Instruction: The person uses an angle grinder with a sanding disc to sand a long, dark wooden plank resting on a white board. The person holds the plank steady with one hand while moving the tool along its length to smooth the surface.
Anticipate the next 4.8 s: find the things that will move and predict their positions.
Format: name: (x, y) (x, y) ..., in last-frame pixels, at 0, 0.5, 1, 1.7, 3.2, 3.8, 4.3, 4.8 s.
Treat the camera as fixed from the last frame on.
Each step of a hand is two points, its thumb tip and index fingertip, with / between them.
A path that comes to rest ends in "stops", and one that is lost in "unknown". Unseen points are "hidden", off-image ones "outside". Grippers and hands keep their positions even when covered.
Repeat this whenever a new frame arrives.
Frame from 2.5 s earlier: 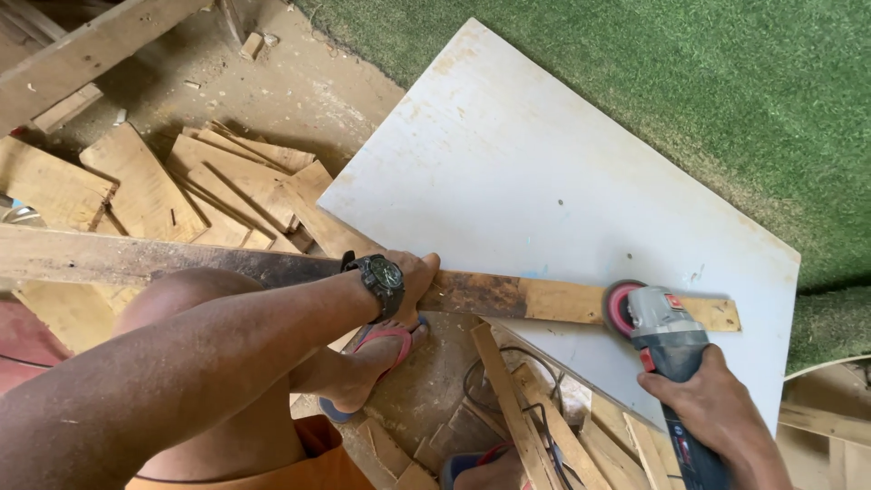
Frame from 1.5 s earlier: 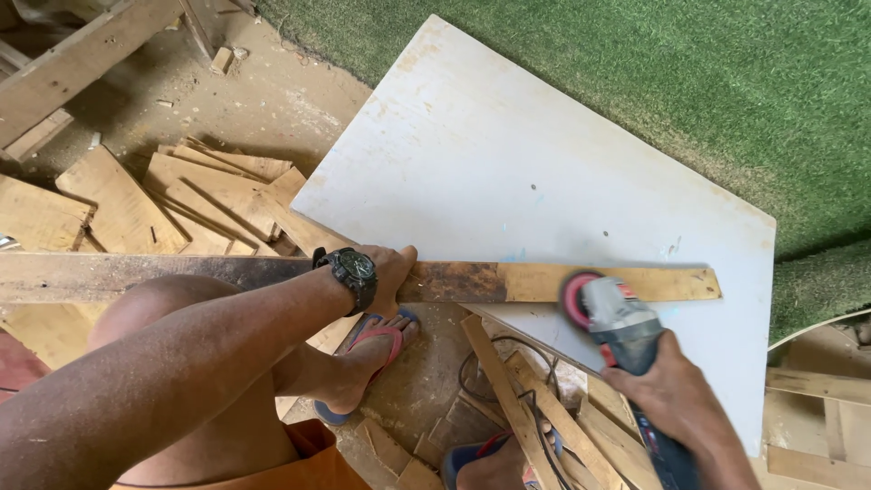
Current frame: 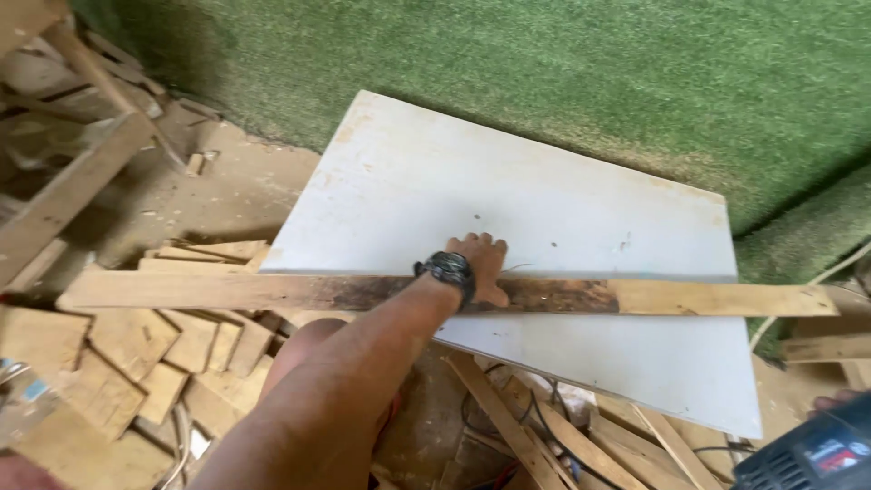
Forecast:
angle grinder with pink sanding disc: (825, 449) (802, 419) (775, 384) (638, 333) (605, 338) (595, 330) (637, 324) (582, 314)
long dark-stained wooden plank: (456, 294) (495, 293) (485, 293) (524, 295) (502, 292) stops
left hand: (505, 304)/(497, 254) (275, 308)/(267, 266) (271, 311)/(275, 266) (389, 319)/(375, 282) (401, 329)/(392, 292) stops

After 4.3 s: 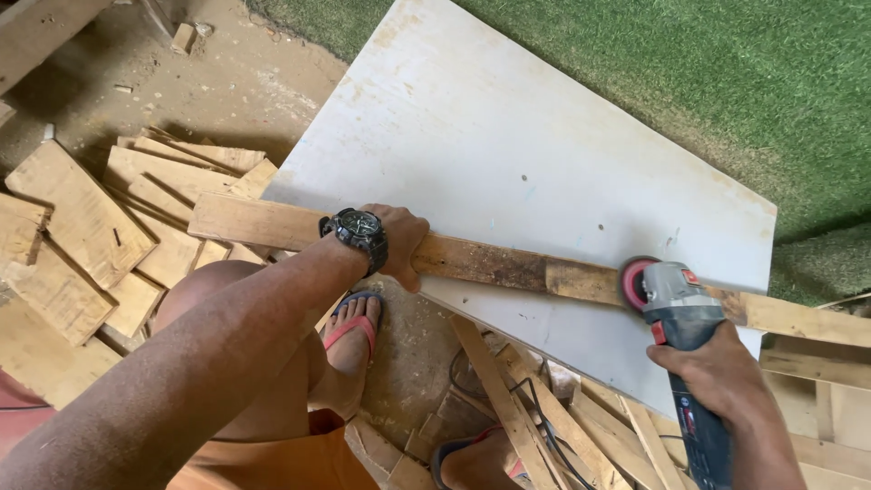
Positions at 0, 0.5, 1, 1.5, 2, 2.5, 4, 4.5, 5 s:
angle grinder with pink sanding disc: (686, 340) (630, 320) (645, 320) (681, 340) (639, 333) (709, 351) (740, 357) (656, 344) (748, 371)
right hand: (649, 349)/(697, 332) (593, 336)/(630, 304) (610, 337)/(642, 303) (641, 349)/(677, 325) (599, 346)/(639, 318) (671, 356)/(704, 340) (696, 357)/(710, 350) (624, 358)/(658, 323) (704, 373)/(752, 366)

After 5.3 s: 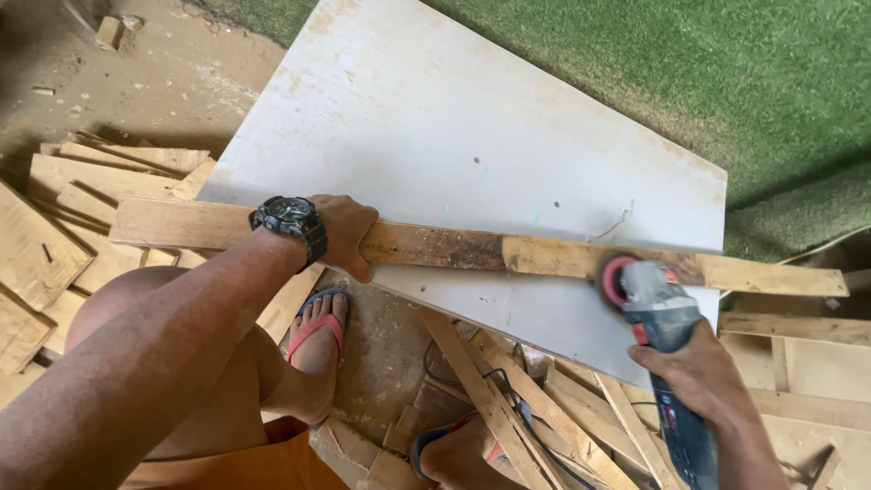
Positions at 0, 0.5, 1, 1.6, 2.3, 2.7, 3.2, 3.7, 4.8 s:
angle grinder with pink sanding disc: (668, 340) (685, 341) (657, 334) (721, 342) (706, 354) (679, 333) (710, 325) (699, 332) (723, 349)
long dark-stained wooden plank: (486, 250) (485, 252) (484, 249) (459, 254) (456, 264) (458, 271) stops
left hand: (371, 283)/(362, 240) (373, 282)/(363, 239) (373, 281)/(363, 239) (336, 289)/(323, 251) (393, 290)/(404, 243) (389, 299)/(408, 253) (391, 294)/(413, 260) stops
right hand: (628, 351)/(667, 319) (646, 348)/(680, 320) (623, 345)/(658, 315) (679, 343)/(703, 324) (670, 359)/(700, 337) (650, 340)/(684, 315) (671, 327)/(713, 317) (661, 337)/(699, 312) (684, 347)/(715, 333)

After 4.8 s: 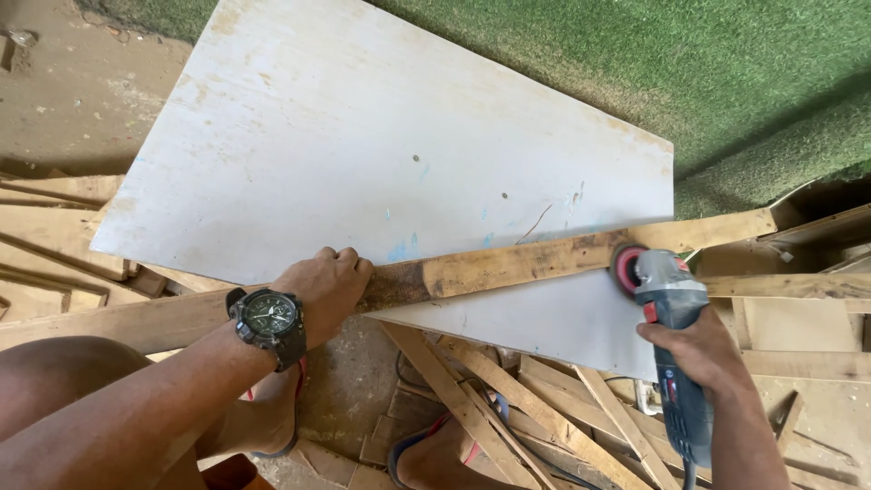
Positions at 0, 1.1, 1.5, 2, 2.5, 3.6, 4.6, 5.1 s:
angle grinder with pink sanding disc: (675, 327) (696, 315) (639, 330) (652, 329) (608, 319) (664, 305) (641, 300) (642, 289)
left hand: (338, 306)/(360, 276) (341, 303)/(361, 272) (341, 301)/(360, 272) (340, 305)/(361, 269) (347, 298)/(359, 267) (350, 306)/(362, 264) (352, 293)/(358, 267) (342, 294)/(354, 274)
right hand: (637, 330)/(668, 310) (657, 316)/(683, 314) (604, 343)/(642, 306) (613, 342)/(650, 306) (577, 338)/(616, 304) (624, 309)/(667, 290) (603, 311)/(638, 275) (603, 303)/(634, 268)

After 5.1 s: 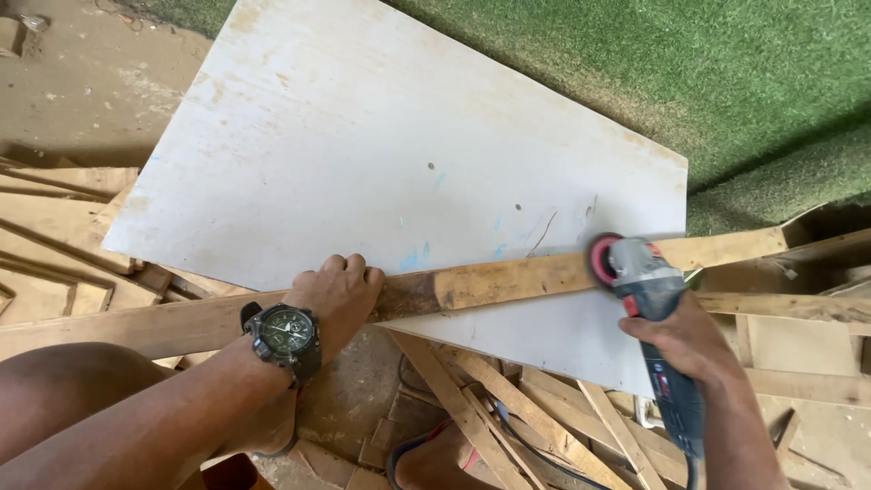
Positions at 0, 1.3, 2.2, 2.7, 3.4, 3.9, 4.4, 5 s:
angle grinder with pink sanding disc: (655, 313) (711, 320) (702, 322) (714, 300) (544, 333) (558, 322) (465, 341) (534, 338)
long dark-stained wooden plank: (416, 293) (415, 296) (414, 295) (415, 295) (417, 293) (399, 298) (406, 292) (419, 294)
left hand: (352, 302)/(364, 282) (354, 304)/(363, 283) (350, 301)/(363, 285) (347, 301)/(362, 287) (295, 297)/(287, 279) (262, 304)/(253, 288) (256, 292)/(252, 278) (208, 309)/(197, 297)
right hand: (615, 325)/(646, 290) (672, 323)/(688, 307) (666, 328)/(690, 305) (677, 307)/(698, 296) (513, 362)/(548, 311) (524, 349)/(555, 306) (434, 371)/(476, 310) (500, 369)/(541, 313)

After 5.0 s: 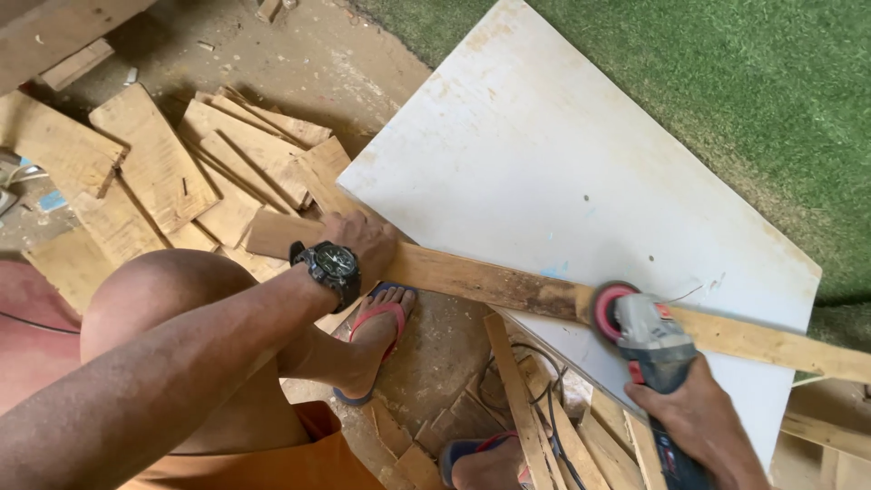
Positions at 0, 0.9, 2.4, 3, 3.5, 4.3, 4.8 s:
angle grinder with pink sanding disc: (664, 370) (637, 367) (670, 380) (613, 358) (580, 347) (574, 339) (675, 361)
long dark-stained wooden plank: (561, 299) (593, 305) stops
left hand: (386, 254)/(378, 242) (350, 285)/(361, 254) (381, 309)/(393, 272) (387, 313)/(394, 274) stops
right hand: (628, 386)/(671, 352) (601, 388)/(644, 353) (632, 393)/(681, 377) (577, 380)/(617, 339) (547, 369)/(592, 326) (541, 364)/(585, 312) (637, 366)/(660, 350)

